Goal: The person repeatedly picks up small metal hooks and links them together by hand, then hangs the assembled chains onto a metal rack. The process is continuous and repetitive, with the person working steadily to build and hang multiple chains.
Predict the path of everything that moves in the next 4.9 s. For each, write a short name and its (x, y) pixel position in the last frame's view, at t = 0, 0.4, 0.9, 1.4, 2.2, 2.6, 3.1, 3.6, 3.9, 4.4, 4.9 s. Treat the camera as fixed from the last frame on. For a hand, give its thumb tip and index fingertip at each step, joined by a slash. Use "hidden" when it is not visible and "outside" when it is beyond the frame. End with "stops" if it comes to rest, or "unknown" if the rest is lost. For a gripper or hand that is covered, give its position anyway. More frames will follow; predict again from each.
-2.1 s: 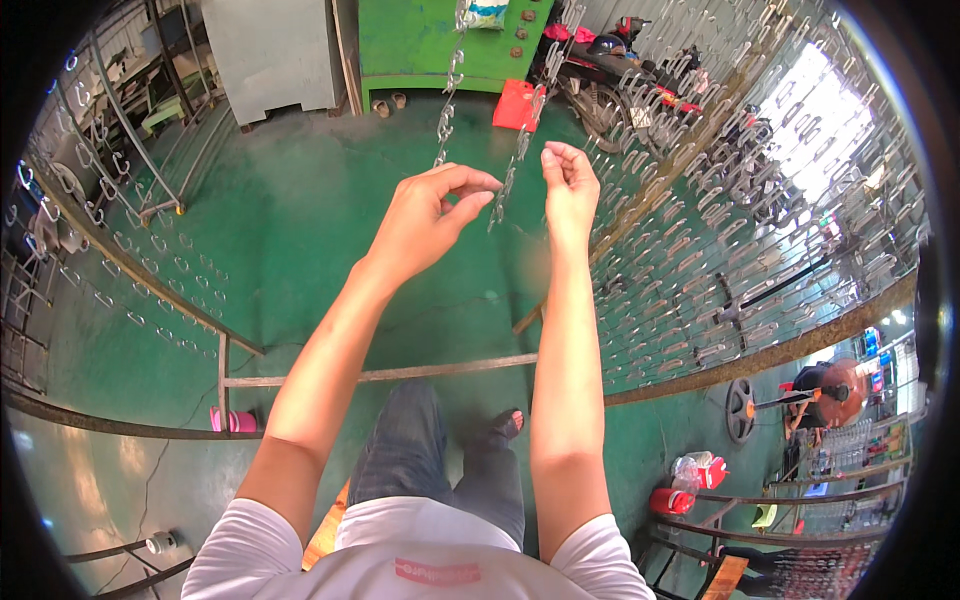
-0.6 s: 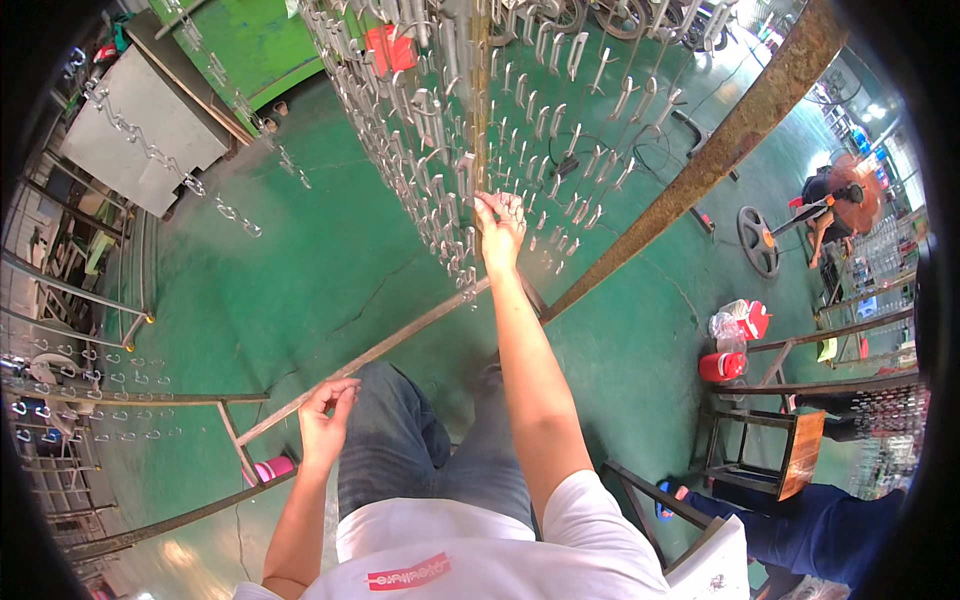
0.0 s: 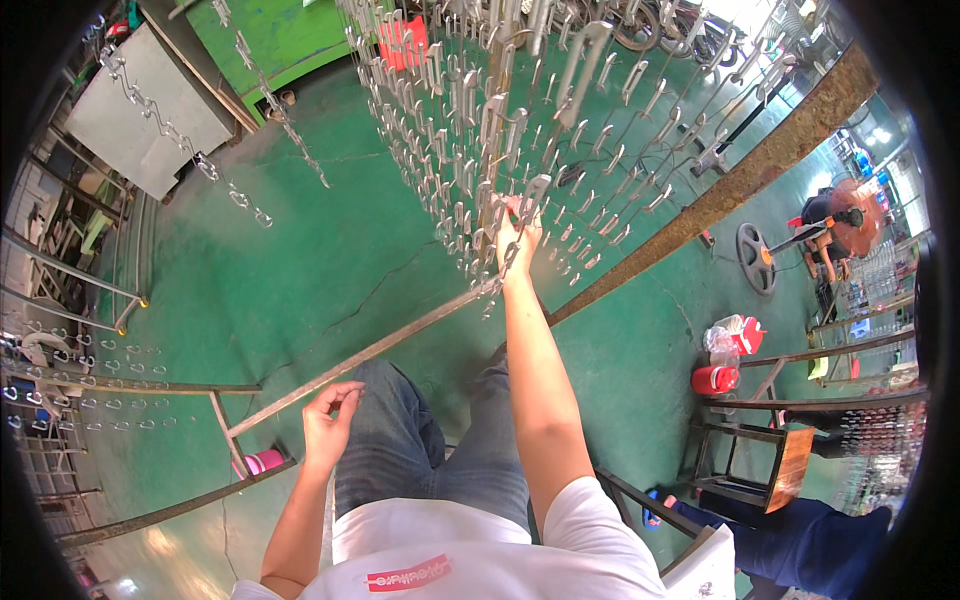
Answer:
chain of linked metal hooks: (273, 102) (273, 102) (273, 102) (273, 102) (273, 102) (273, 102) (276, 109) (279, 111) (279, 119) stops
small metal hook with clip: hidden hidden hidden (422, 371) (344, 326) (360, 275) (354, 222) (346, 181) (336, 177) stops
left hand: (354, 393)/(359, 386) (358, 392)/(363, 385) (368, 391)/(372, 383) (410, 375)/(413, 363) (341, 319)/(361, 296) (321, 246)/(319, 218) (317, 167)/(309, 162) (322, 164)/(318, 160) (321, 173)/(318, 166) (310, 186)/(310, 181) (317, 184)/(316, 169)
right hand: (496, 200)/(499, 198) (509, 208)/(512, 209) (506, 230)/(513, 232) (429, 378)/(432, 372) (360, 324)/(363, 313) (366, 278)/(368, 271) (357, 226)/(362, 222) (348, 190)/(352, 186) (339, 185)/(342, 182) stops

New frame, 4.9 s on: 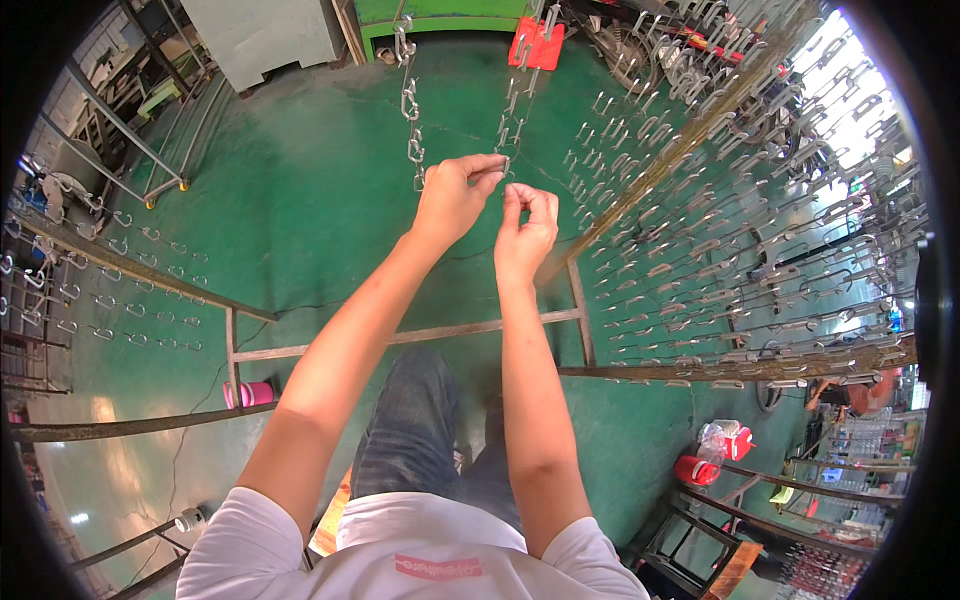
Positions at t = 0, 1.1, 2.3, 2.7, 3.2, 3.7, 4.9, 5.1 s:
chain of linked metal hooks: (514, 96) (523, 148) stops
small metal hook with clip: hidden hidden hidden hidden (544, 390) (527, 397) (514, 375) (506, 368)
left hand: (495, 175)/(498, 158) (425, 317)/(435, 302) (427, 379)/(432, 368) (433, 388)/(439, 378) (518, 409)/(521, 397) (520, 402)/(526, 393) (513, 372)/(514, 364) (502, 365)/(504, 357)
right hand: (511, 190)/(514, 190) (572, 361)/(575, 359) (618, 251)/(616, 245) (614, 266)/(615, 263) (544, 400)/(535, 396) (528, 405)/(515, 404) (512, 387)/(506, 389) (539, 381)/(533, 380)

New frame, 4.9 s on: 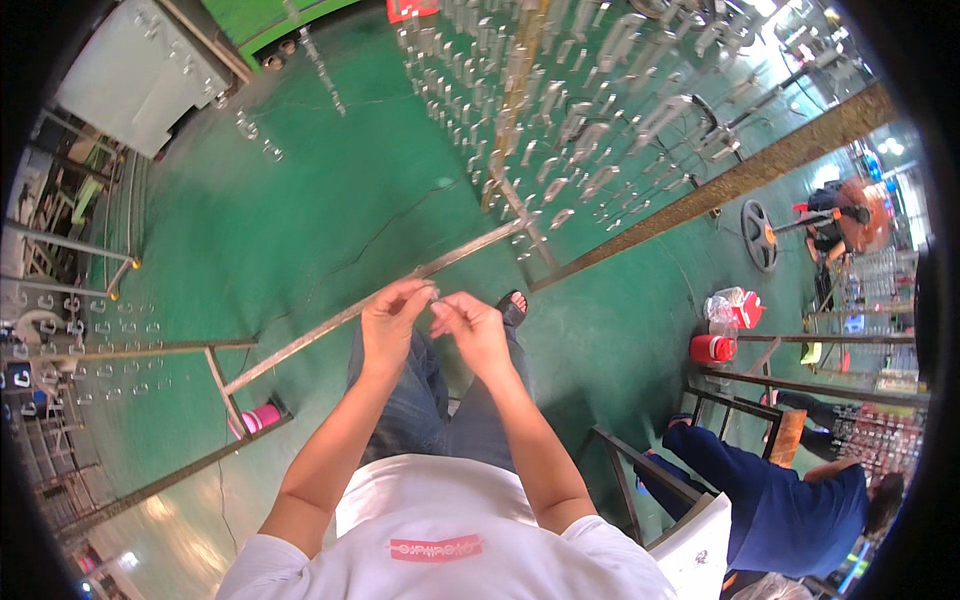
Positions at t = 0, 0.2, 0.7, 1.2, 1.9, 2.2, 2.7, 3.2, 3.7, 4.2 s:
small metal hook with clip: (434, 295) (422, 291) (379, 301) (363, 307) (362, 287) (375, 300) (362, 313) (341, 290) (336, 284) (301, 277)
small metal hook with clip: hidden hidden hidden hidden (495, 273) (405, 334) (390, 329) (374, 305) (364, 296) (346, 292)
left hand: (427, 292)/(426, 283) (416, 288)/(416, 281) (370, 293)/(370, 289) (352, 300)/(352, 296) (350, 284)/(350, 276) (365, 298)/(366, 288) (355, 312)/(356, 301) (354, 306)/(350, 298) (332, 292)/(329, 287) (304, 284)/(303, 281)
right hand: (437, 308)/(434, 313) (470, 294)/(466, 296) (496, 143)/(515, 132) (509, 132)/(518, 134) (489, 270)/(492, 266) (407, 347)/(407, 335) (392, 344)/(386, 333) (391, 326)/(384, 313) (484, 272)/(482, 260) (507, 124)/(510, 116)

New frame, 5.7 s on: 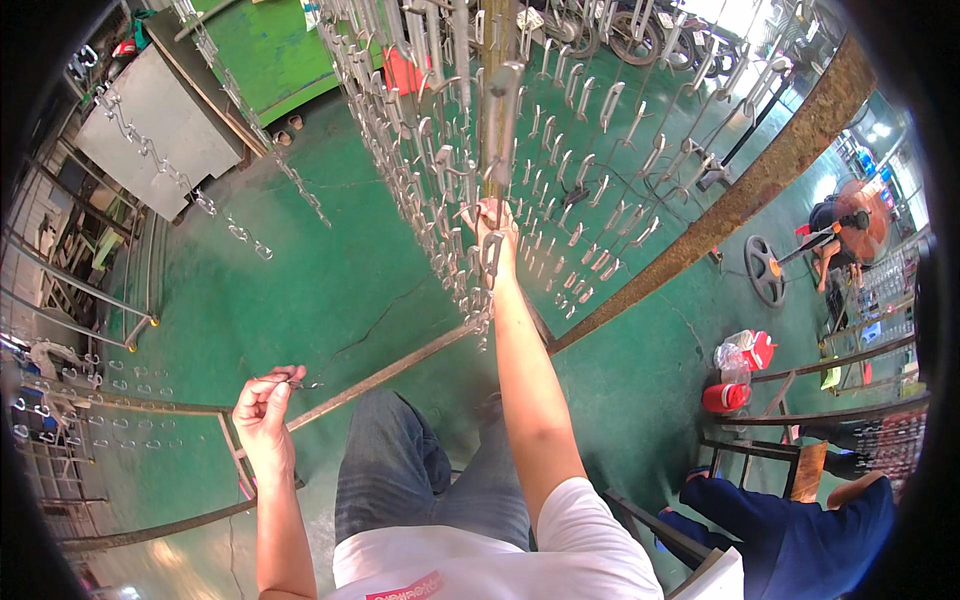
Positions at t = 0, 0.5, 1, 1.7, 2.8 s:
small metal hook with clip: (279, 379) (283, 379) (267, 368) (258, 383) (279, 367)
small metal hook with clip: (310, 385) (310, 387) (299, 387) (284, 408) (307, 375)
small metal hook with clip: hidden (484, 256) (431, 389) (334, 406) (333, 376)
right hand: (465, 211)/(467, 202) (475, 258)/(480, 251) (433, 398)/(432, 389) (337, 410)/(335, 405) (491, 304)/(494, 295)

